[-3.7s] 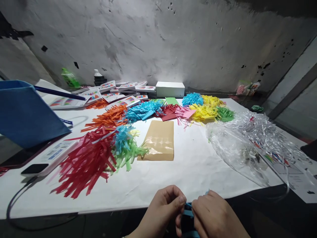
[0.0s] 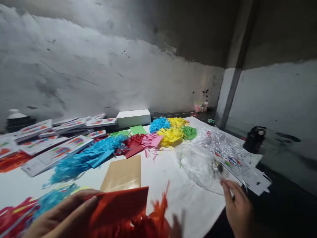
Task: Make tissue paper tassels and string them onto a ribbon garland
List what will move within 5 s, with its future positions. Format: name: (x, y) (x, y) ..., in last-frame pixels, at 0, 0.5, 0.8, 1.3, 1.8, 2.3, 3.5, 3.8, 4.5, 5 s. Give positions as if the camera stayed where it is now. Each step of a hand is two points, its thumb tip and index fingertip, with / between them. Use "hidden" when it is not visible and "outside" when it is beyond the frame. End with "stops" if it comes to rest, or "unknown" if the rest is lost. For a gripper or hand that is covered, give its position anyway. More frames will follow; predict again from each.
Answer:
stack of orange fringed tissue sheets: (81, 201) (150, 221) (157, 231) (163, 237) (160, 236) outside hidden hidden (31, 175) (31, 175)
orange fringed tissue sheet: hidden hidden hidden hidden hidden hidden hidden hidden (142, 231) outside
right hand: (220, 185)/(217, 181) (211, 161)/(213, 160) (188, 203)/(183, 198) outside outside (153, 229)/(147, 237) unknown

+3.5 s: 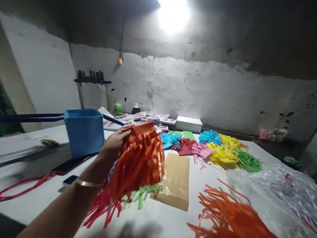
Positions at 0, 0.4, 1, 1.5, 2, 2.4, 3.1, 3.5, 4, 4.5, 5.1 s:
orange fringed tissue sheet: hidden hidden (203, 222) outside outside outside outside outside outside outside outside

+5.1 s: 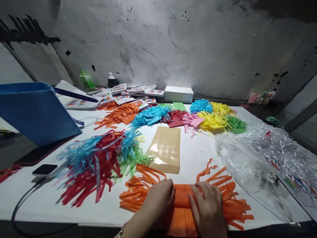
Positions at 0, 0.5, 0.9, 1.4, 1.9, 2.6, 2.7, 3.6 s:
left hand: (171, 186)/(171, 193) (179, 201)/(177, 204) (166, 190)/(169, 195) (175, 196)/(174, 196) (173, 203)/(173, 206) (177, 199)/(176, 200) stops
right hand: (191, 195)/(189, 188) (188, 206)/(182, 201) (194, 191)/(191, 198) (186, 195)/(185, 203) (195, 207)/(188, 201) (188, 200)/(184, 205) (185, 199)/(181, 201) (195, 198)/(189, 204)

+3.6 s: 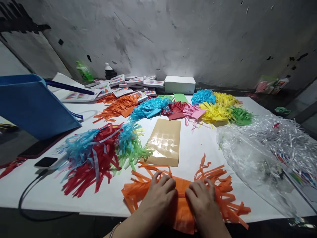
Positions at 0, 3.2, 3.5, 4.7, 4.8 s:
orange fringed tissue sheet: (181, 195) hidden (210, 198) (192, 212) (192, 213)
left hand: (176, 190)/(175, 193) (248, 183)/(235, 177) (209, 195)/(204, 195) (189, 207)/(186, 214) (189, 207)/(185, 214)

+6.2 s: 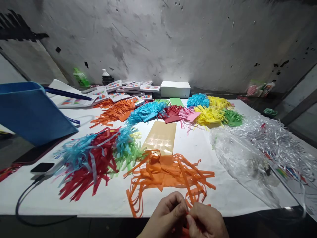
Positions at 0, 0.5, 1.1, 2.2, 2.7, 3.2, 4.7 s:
orange fringed tissue sheet: (187, 219) (186, 223) (185, 226) hidden hidden (136, 184) (104, 152)
orange fringed tissue sheet: (164, 172) (164, 172) (164, 172) (164, 172) (164, 172) (164, 172) (168, 182)
left hand: (186, 205)/(182, 213) (188, 210)/(180, 218) (187, 210)/(181, 218) (167, 200)/(168, 207) (155, 206)/(156, 209) (103, 159)/(109, 164) (124, 162)/(128, 156)

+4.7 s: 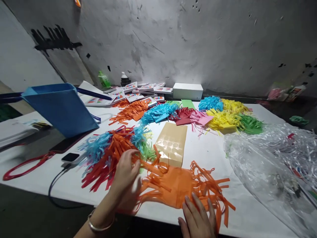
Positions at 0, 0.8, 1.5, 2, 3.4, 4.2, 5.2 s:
orange fringed tissue sheet: (177, 186) (179, 190) (175, 201) (186, 200) (186, 211) (187, 220) (188, 223)
left hand: (137, 160)/(141, 154) (177, 226)/(179, 204) (158, 199)/(162, 186) (174, 199)/(174, 206) (179, 213)/(179, 220) (183, 221)/(180, 220) (180, 217)/(181, 228)
right hand: (182, 214)/(181, 205) (183, 216)/(184, 209) (194, 226)/(187, 216) (199, 214)/(196, 216) (198, 226)/(193, 224) (200, 224)/(195, 223) (201, 227)/(195, 228)

